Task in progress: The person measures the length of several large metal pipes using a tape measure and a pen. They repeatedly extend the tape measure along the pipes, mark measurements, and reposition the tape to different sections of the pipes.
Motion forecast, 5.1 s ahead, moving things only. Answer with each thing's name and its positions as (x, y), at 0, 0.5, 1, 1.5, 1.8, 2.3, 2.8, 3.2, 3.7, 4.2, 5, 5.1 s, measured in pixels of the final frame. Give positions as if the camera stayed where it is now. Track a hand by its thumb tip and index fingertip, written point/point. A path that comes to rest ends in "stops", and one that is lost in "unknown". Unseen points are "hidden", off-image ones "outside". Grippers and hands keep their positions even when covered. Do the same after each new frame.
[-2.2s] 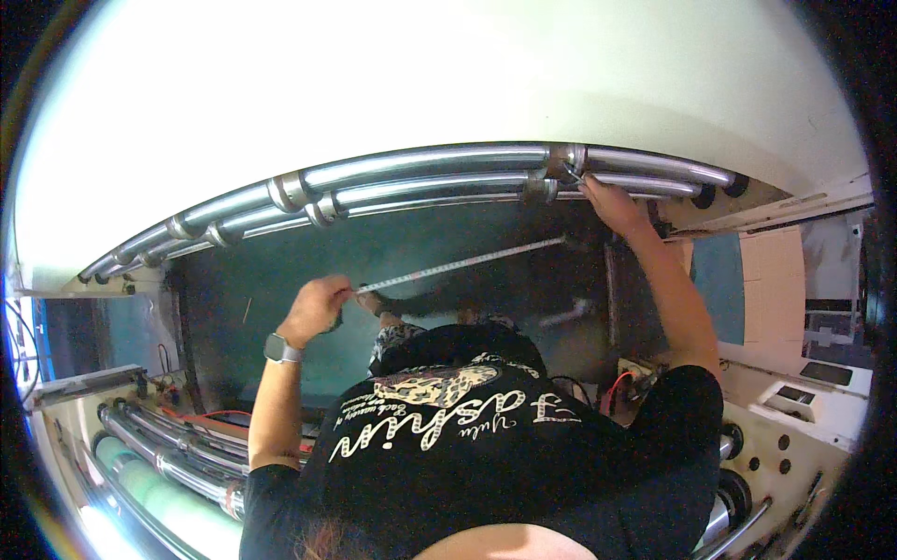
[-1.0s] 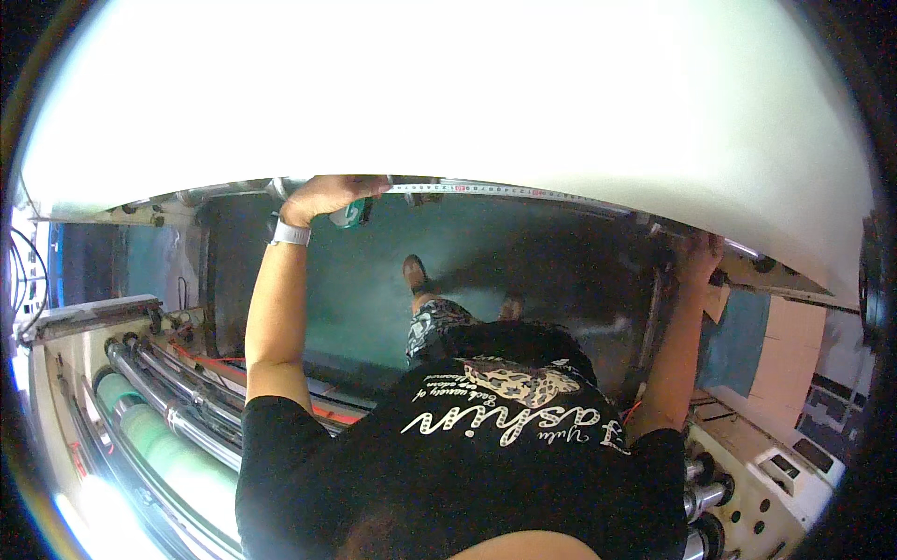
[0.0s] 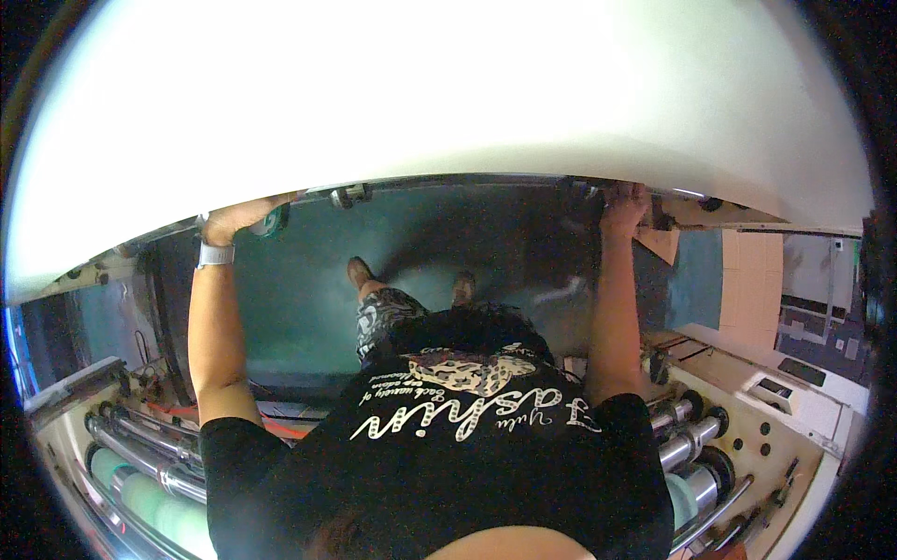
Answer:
green tape measure: (272, 220) (268, 223) (288, 216) (296, 209) (287, 210) (293, 208) stops
left hand: (302, 194)/(295, 172) (282, 181)/(282, 158) (296, 176)/(300, 160) (306, 172)/(308, 159) (302, 167)/(304, 155) (306, 169)/(306, 153) (306, 170)/(306, 156) (305, 172)/(306, 157) (306, 175)/(308, 159) (308, 173)/(311, 160) (303, 169)/(303, 154) (304, 168)/(305, 153)
right hand: (630, 175)/(627, 171) (613, 177)/(617, 171) (612, 179)/(617, 171) (609, 186)/(619, 175) (624, 175)/(623, 175) (621, 176)/(622, 167) (616, 183)/(616, 173) (625, 176)/(626, 168) stops

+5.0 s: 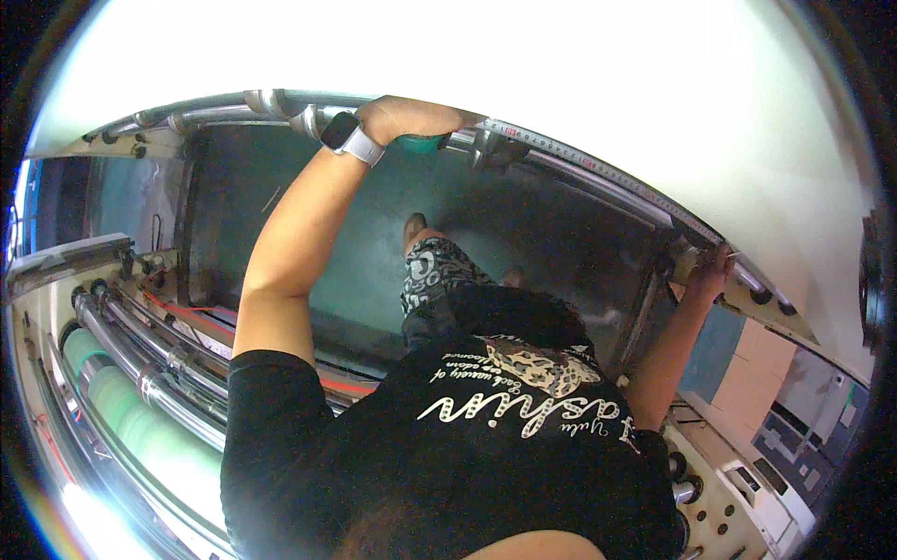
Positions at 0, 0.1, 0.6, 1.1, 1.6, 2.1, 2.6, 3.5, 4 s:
green tape measure: (422, 141) (423, 141) (426, 141) (422, 140) (405, 139) (407, 138) (403, 124) (413, 114) (415, 113)
thin metal hex key: (733, 253) (735, 254) (736, 256) (736, 257) hidden hidden hidden (734, 232) (736, 233)
left hand: (481, 110)/(484, 95) (481, 110)/(485, 95) (483, 107)/(485, 93) (482, 108)/(483, 91) (457, 104)/(462, 78) (442, 122)/(446, 98) (443, 85)/(448, 67) (462, 74)/(464, 66) (467, 76)/(469, 67)
right hand: (725, 248)/(728, 241) (723, 249)/(726, 242) (716, 249)/(721, 246) (719, 246)/(723, 247) (713, 239)/(718, 243) (709, 238)/(713, 239) (702, 234)/(711, 228) (719, 227)/(720, 230) (722, 227)/(721, 231)

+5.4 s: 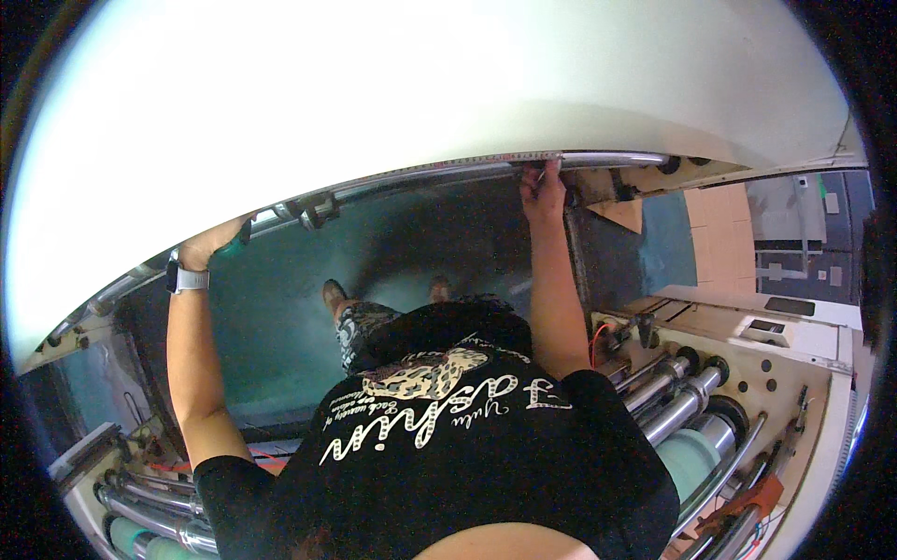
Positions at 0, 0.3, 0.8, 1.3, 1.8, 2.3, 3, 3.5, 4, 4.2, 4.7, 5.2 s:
green tape measure: (235, 241) (234, 239) (235, 244) (238, 244) (256, 235) (256, 233) (254, 235) (237, 245) (238, 243) (238, 241) (237, 243) (247, 245)
thin metal hex key: (544, 174) (544, 172) (559, 163) (574, 154) (588, 145) (590, 144) (560, 164) (540, 178) (537, 176) (537, 176) hidden hidden
metal roller collar: (533, 167) (534, 165) (531, 168) hidden hidden hidden hidden (528, 167) (527, 164) (529, 164) (505, 142) (505, 142)
left hand: (256, 198)/(252, 202) (254, 198)/(251, 202) (255, 203)/(252, 203) (259, 203)/(253, 186) (268, 191)/(266, 176) (267, 192)/(266, 177) (266, 195)/(264, 180) (259, 202)/(254, 185) (260, 196)/(253, 194) (262, 201)/(256, 188) (263, 200)/(258, 189) (266, 201)/(263, 182)
right hand: (554, 158)/(539, 161) (554, 157)/(541, 161) (555, 163)/(552, 168) (561, 151)/(568, 149) (565, 153)/(568, 149) (573, 148)/(578, 157) (571, 154)/(571, 154) (551, 160)/(537, 164) (551, 158)/(536, 162) (550, 158)/(536, 162) (564, 150)/(567, 155) (565, 153)/(568, 147)

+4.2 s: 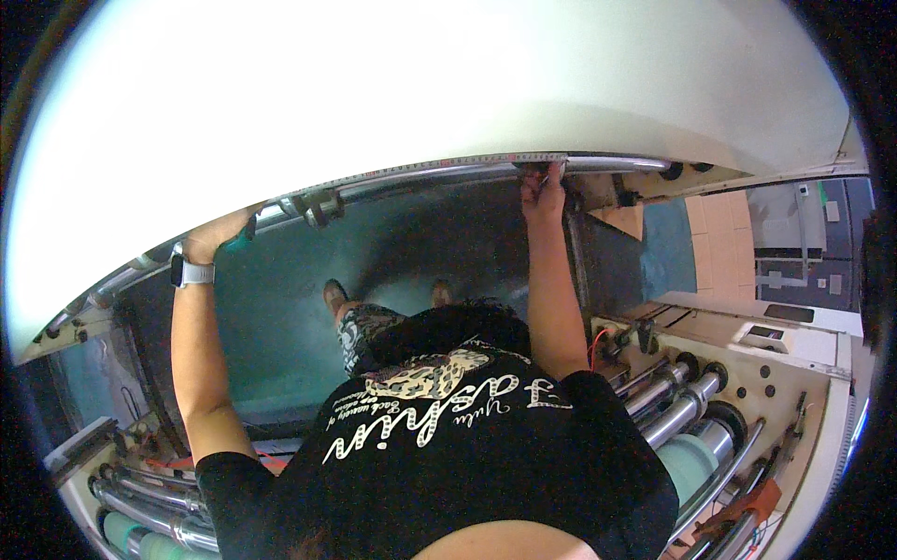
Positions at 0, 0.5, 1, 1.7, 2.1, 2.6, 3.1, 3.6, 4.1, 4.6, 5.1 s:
green tape measure: (240, 237) (239, 237) (248, 242) (257, 232) (256, 233) (250, 265) (274, 310) (348, 416) (427, 346) (437, 489) hidden
thin metal hex key: (542, 179) hidden hidden (596, 150) (593, 149) (581, 161) (521, 157) (524, 156) (533, 165) (527, 155) (526, 158)
metal roller collar: (535, 167) (516, 148) stops
left hand: (266, 195)/(260, 183) (267, 195)/(262, 183) (271, 195)/(268, 176) (275, 189)/(274, 172) (270, 184)/(269, 170) (278, 214)/(272, 222) (376, 390)/(394, 351) (555, 447)/(591, 418) (555, 430)/(579, 402) outside outside
right hand: (556, 162)/(542, 165) (570, 153)/(573, 158) (571, 157)/(573, 151) (578, 150)/(582, 160) (575, 148)/(578, 154) (585, 164)/(575, 161) (530, 164)/(533, 157) (533, 163)/(535, 155) (540, 171)/(541, 163) (535, 158)/(537, 152) (534, 159)/(540, 155)

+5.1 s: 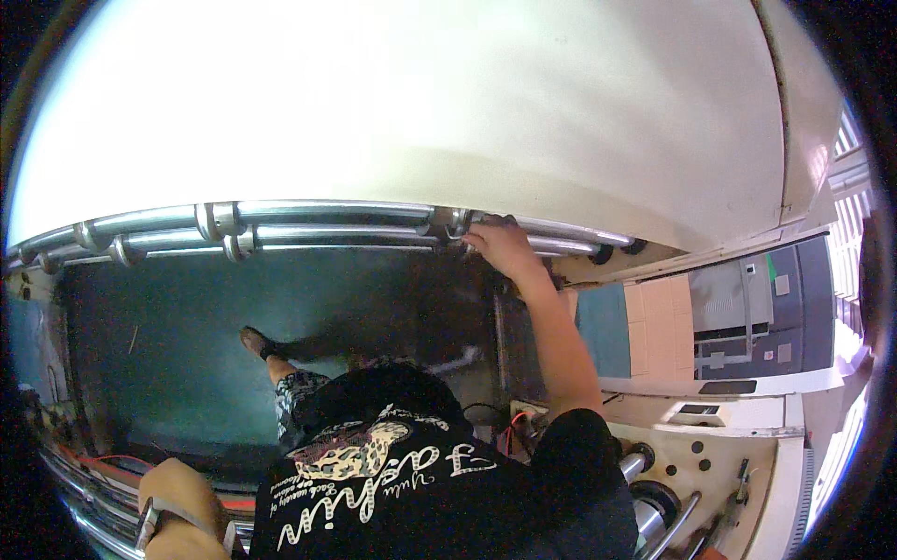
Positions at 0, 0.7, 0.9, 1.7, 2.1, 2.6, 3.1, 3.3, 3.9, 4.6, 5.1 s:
green tape measure: hidden hidden hidden (214, 395) (167, 435) (248, 374) (256, 379) (266, 369) (292, 355) (299, 358) (290, 337)
thin metal hex key: (458, 235) (454, 235) (454, 233) (326, 260) (264, 276) (456, 246) (451, 235) (450, 232) (445, 239) (502, 264) (435, 263)
right hand: (466, 237)/(472, 234) (463, 237)/(471, 230) (463, 239)/(469, 227) (356, 270)/(349, 279) (278, 284)/(282, 289) (460, 254)/(471, 253) (459, 241)/(472, 237) (459, 238)/(471, 229) (449, 245)/(465, 241) (489, 272)/(489, 268) (428, 266)/(423, 266)

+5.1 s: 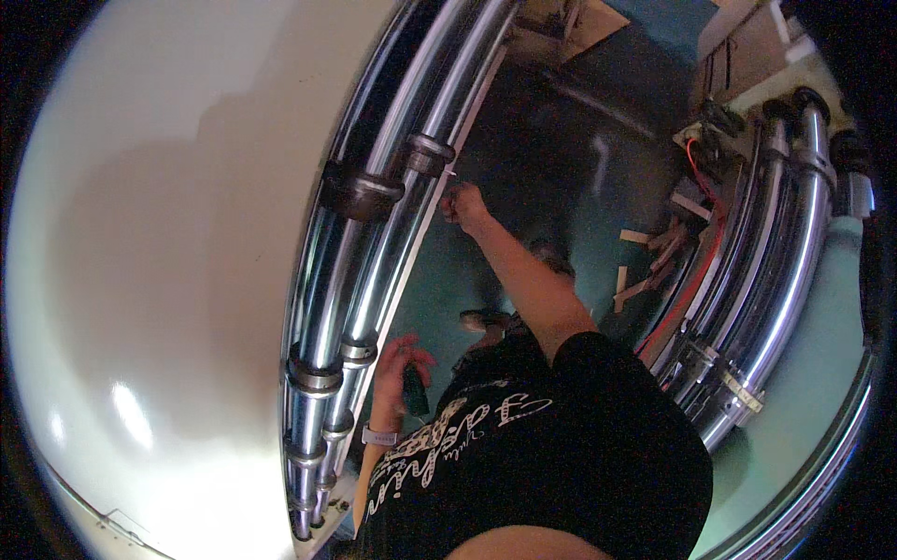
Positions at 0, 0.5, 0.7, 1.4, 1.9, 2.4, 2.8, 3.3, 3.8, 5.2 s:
green tape measure: (413, 391) (405, 385) (399, 378) (411, 383) (404, 392) (414, 401) (432, 393) (437, 372) (446, 381) (442, 358)
thin metal hex key: (453, 175) (448, 176) (453, 167) (452, 174) (449, 178) (446, 204) (444, 227) (443, 232) (444, 229) (438, 224)
metal roller collar: (429, 155) (429, 155) (429, 155) (429, 155) (429, 155) (428, 157) (405, 190) (395, 217) stops
left hand: (407, 349)/(416, 339) (407, 346)/(415, 339) (407, 341)/(414, 335) (414, 347)/(419, 338) (402, 356)/(402, 342) (408, 373)/(410, 362) (423, 355)/(427, 344) (414, 344)/(416, 332) (410, 352)/(411, 339) (408, 329)/(409, 316)
right hand: (453, 184)/(450, 189) (446, 184)/(439, 190) (446, 180)/(441, 186) (444, 184)/(443, 186) (447, 181)/(444, 180) (447, 176)/(445, 165) (434, 195)/(432, 197) (429, 204)/(429, 211) (423, 206)/(429, 213) (424, 215)/(431, 217)

